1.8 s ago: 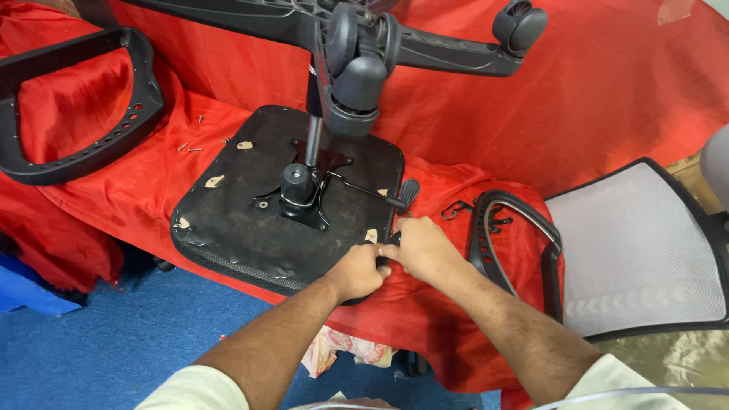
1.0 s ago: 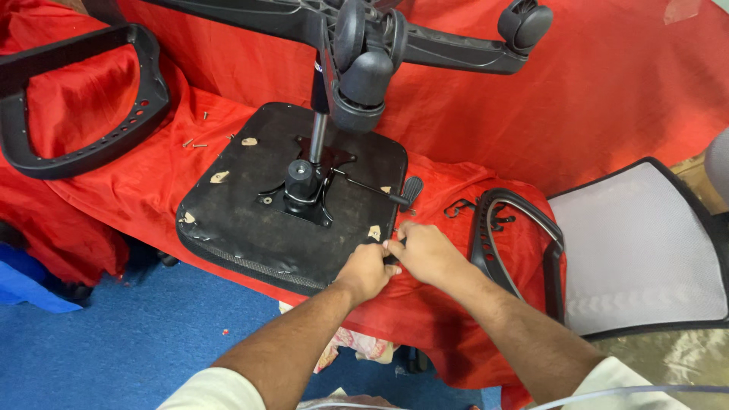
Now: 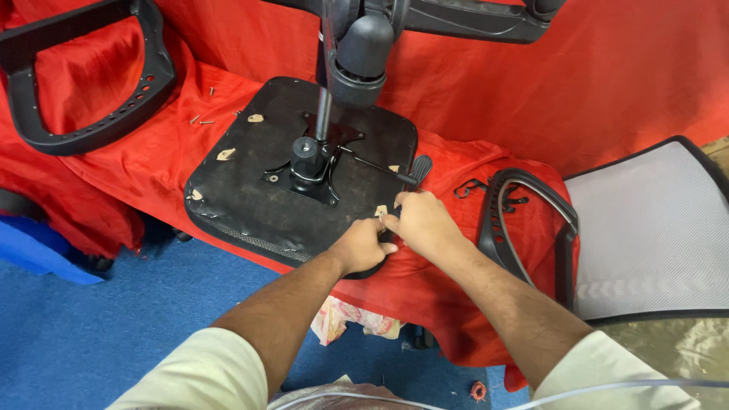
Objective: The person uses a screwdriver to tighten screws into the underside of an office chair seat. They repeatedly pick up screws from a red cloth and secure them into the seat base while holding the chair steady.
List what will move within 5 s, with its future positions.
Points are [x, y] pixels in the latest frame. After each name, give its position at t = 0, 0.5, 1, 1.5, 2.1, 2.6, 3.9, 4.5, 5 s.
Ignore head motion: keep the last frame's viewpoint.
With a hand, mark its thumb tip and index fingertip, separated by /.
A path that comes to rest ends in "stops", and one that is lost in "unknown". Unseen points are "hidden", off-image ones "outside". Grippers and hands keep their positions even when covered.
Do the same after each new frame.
left hand: [395, 247]/[397, 231] [392, 245]/[395, 229] [396, 246]/[388, 237] [391, 244]/[388, 237] [394, 246]/[382, 238] [390, 250]/[378, 242] [390, 248]/[384, 236] [391, 251]/[387, 240] [393, 251]/[390, 241]
right hand: [384, 220]/[398, 213] [386, 225]/[393, 218] [388, 232]/[394, 213] [375, 231]/[391, 201] [379, 230]/[384, 200] [376, 228]/[394, 218] [384, 230]/[387, 213] [389, 236]/[393, 211] [377, 232]/[393, 207]

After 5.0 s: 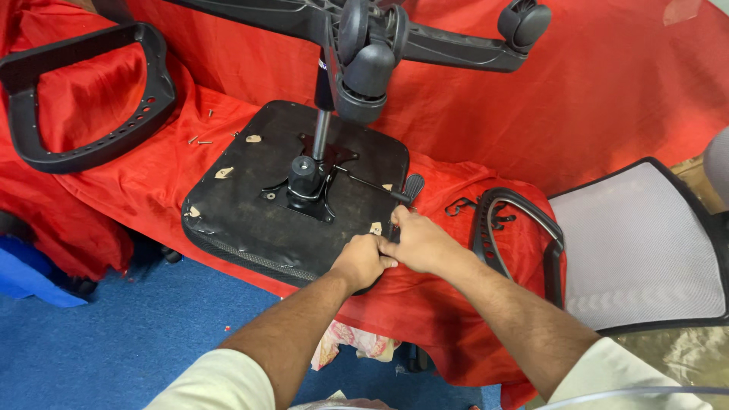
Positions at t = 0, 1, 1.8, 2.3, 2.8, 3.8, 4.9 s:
black-handled screwdriver: [393, 237] [390, 246] [394, 234] [393, 237] [386, 247] [381, 242] [377, 243]
left hand: [393, 263]/[390, 253] [397, 266]/[387, 248] [395, 259]/[388, 250] [396, 258]/[382, 251] [358, 272]/[356, 256] [349, 281]/[354, 281] [345, 303]/[346, 266]
right hand: [378, 243]/[393, 220] [387, 238]/[399, 241] [388, 246]/[393, 219] [381, 236]/[400, 224] [385, 234]/[403, 219] [385, 235]/[403, 232] [376, 236]/[397, 235]

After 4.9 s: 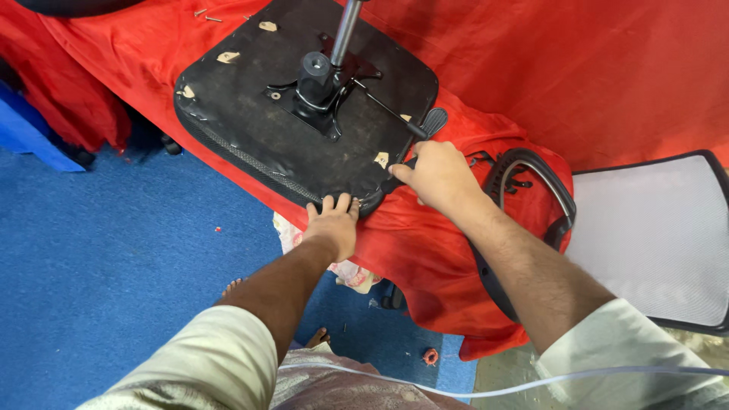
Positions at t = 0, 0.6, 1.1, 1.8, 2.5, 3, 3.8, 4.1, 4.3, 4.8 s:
black-handled screwdriver: [394, 179] [396, 176] [406, 168] [410, 171] [402, 181] [402, 174] [395, 184] [407, 175] [405, 173] [409, 178]
left hand: [344, 236]/[353, 199] [382, 194]/[388, 170] [404, 195]/[397, 179] [402, 200]/[400, 186] [395, 207]/[396, 185] [385, 201]/[387, 191] [345, 229]/[357, 220] [344, 232]/[360, 213] [342, 233]/[362, 208] [342, 234]/[365, 206]
right hand: [395, 171]/[417, 175] [397, 169]/[407, 172] [407, 181]/[411, 158] [405, 183]/[414, 163] [403, 179]/[415, 183] [402, 184]/[408, 164] [396, 179]/[410, 166] [403, 178]/[419, 149] [403, 175]/[420, 174] [407, 190]/[412, 170]

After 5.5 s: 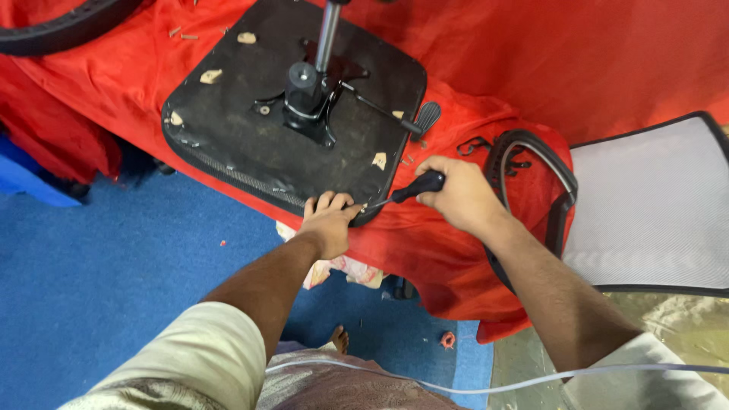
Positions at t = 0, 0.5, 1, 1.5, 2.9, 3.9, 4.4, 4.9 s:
black-handled screwdriver: [412, 189] [411, 186] [402, 186] [402, 184] [391, 188] [397, 197] [388, 191] [399, 182]
right hand: [420, 199]/[419, 177] [419, 195]/[419, 176] [410, 195]/[401, 171] [409, 195]/[409, 173] [398, 195]/[402, 169] [405, 185]/[429, 189] [389, 192]/[392, 166] [395, 188]/[414, 160]

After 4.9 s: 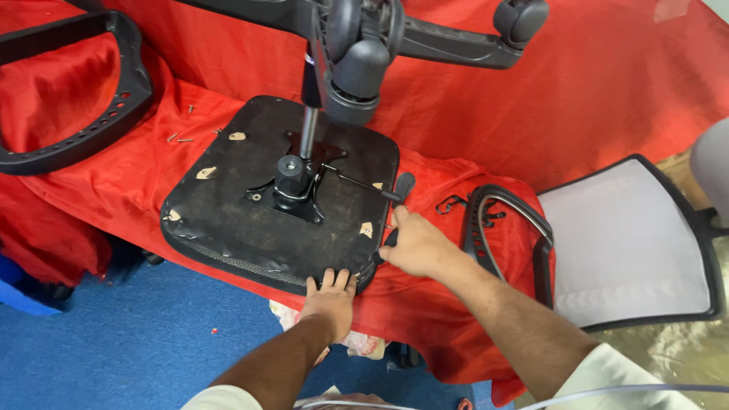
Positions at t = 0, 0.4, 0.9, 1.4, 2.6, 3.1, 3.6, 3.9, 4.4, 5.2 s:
black-handled screwdriver: [386, 245] [385, 255] [386, 247] [380, 255] [380, 260] [384, 257] [388, 253] [400, 257] [401, 260] [390, 250]
right hand: [383, 251]/[397, 223] [388, 247]/[404, 246] [389, 256]/[389, 239] [384, 250]/[389, 236] [383, 249]/[399, 243] [386, 247]/[409, 250] [398, 266]/[392, 246] [408, 268]/[408, 241] [410, 271]/[409, 249] [394, 259]/[394, 239]

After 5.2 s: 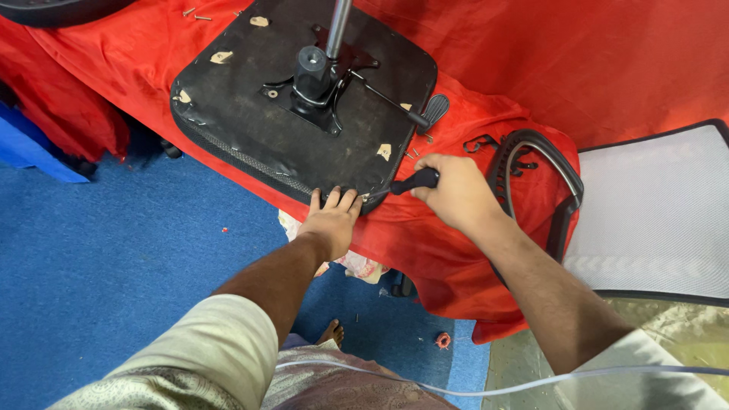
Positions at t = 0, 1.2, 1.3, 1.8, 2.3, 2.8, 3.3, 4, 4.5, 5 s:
black-handled screwdriver: [411, 182] [393, 177] [394, 178] [393, 182] [400, 181] [411, 181] [410, 180] [398, 184] [396, 178] [388, 172]
right hand: [414, 193]/[418, 171] [397, 170]/[407, 170] [400, 169]/[421, 174] [397, 176]/[410, 169] [405, 184]/[418, 167] [419, 191]/[419, 168] [416, 189]/[416, 166] [402, 185]/[416, 171] [401, 184]/[409, 168] [394, 184]/[395, 162]

